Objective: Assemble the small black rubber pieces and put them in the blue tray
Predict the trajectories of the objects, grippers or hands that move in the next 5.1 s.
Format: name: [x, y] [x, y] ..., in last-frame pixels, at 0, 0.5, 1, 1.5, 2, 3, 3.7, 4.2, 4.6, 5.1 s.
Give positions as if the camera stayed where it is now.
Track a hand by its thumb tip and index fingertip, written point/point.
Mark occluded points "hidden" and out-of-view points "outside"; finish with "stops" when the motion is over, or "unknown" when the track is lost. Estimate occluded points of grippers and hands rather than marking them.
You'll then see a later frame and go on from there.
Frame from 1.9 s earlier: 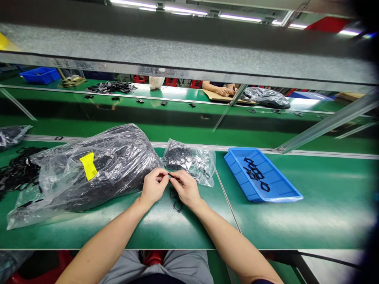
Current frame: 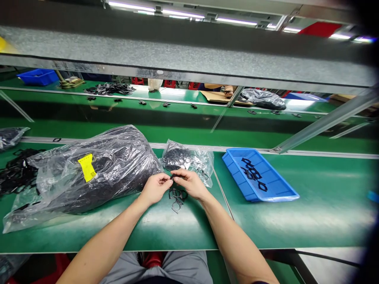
black rubber ring assembly: [173, 177] [174, 178] [173, 178] [209, 153] hidden hidden hidden hidden hidden hidden
black rubber frame piece: hidden hidden hidden [176, 193] [176, 193] [177, 184] [171, 178] stops
thin black rubber ring: hidden hidden hidden hidden hidden [189, 168] [177, 175] [174, 176] [173, 176] [175, 171]
left hand: [173, 181]/[172, 182] [173, 180]/[171, 181] [171, 179]/[170, 180] [172, 179]/[171, 181] [175, 187]/[176, 187] [176, 189]/[177, 186] [172, 176]/[173, 179] stops
right hand: [174, 178]/[170, 173] [176, 180]/[175, 177] [175, 180]/[177, 178] [210, 158]/[210, 158] [220, 155]/[219, 155] [189, 167]/[190, 169] [178, 175]/[179, 176] [180, 176]/[176, 177] [179, 176]/[176, 178] [178, 172]/[175, 169]

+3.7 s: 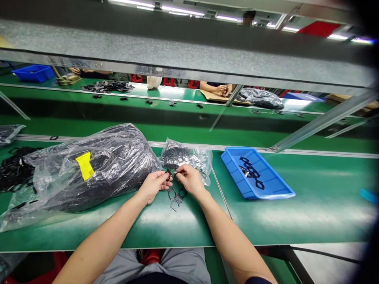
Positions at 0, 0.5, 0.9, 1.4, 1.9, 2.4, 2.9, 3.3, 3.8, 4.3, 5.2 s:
left hand: [171, 174]/[171, 177] [170, 175]/[171, 176] [167, 173]/[169, 174] [169, 174]/[170, 177] [169, 176]/[169, 174] [170, 176]/[166, 173] [170, 178]/[168, 173] [170, 177]/[167, 171] stops

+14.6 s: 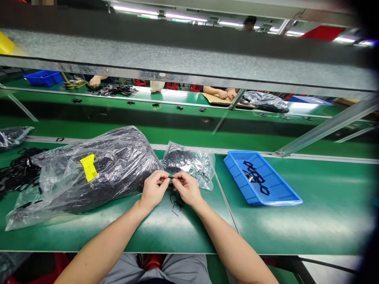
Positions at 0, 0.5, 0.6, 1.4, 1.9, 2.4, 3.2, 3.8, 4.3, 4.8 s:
black rubber frame piece: [171, 177] [171, 177] [171, 177] [171, 178] [171, 177] [171, 178] [170, 177] [172, 176] [238, 155] hidden
thin black rubber ring: [171, 177] [171, 177] [171, 177] [171, 178] [171, 177] [171, 178] [170, 177] [172, 176] [238, 155] hidden
left hand: [168, 179]/[169, 179] [168, 178]/[169, 180] [168, 178]/[168, 179] [168, 179]/[170, 179] [167, 179]/[168, 181] [168, 179]/[169, 180] [167, 177]/[167, 176] [171, 179]/[169, 178] [172, 182]/[171, 180] [174, 200]/[178, 195]
right hand: [173, 179]/[173, 179] [173, 179]/[172, 179] [173, 179]/[172, 179] [175, 180]/[173, 179] [175, 180]/[172, 180] [175, 180]/[172, 180] [173, 181]/[171, 175] [175, 176]/[175, 176] [234, 155]/[234, 157] [189, 172]/[187, 172]

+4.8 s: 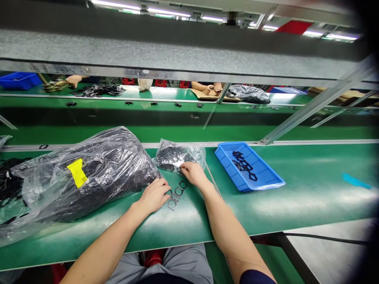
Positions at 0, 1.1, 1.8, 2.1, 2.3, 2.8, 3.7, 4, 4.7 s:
thin black rubber ring: hidden [171, 169] [165, 176] [166, 174] [172, 170] [165, 178] stops
left hand: [169, 196]/[173, 191] [164, 176]/[161, 173] [164, 176]/[160, 175] [160, 171]/[160, 174] [162, 173]/[157, 170] [161, 178]/[163, 177] stops
right hand: [182, 168]/[180, 168] [175, 171]/[173, 173] [166, 176]/[165, 176] [168, 172]/[169, 173] [172, 168]/[174, 170] [167, 174]/[169, 175] stops

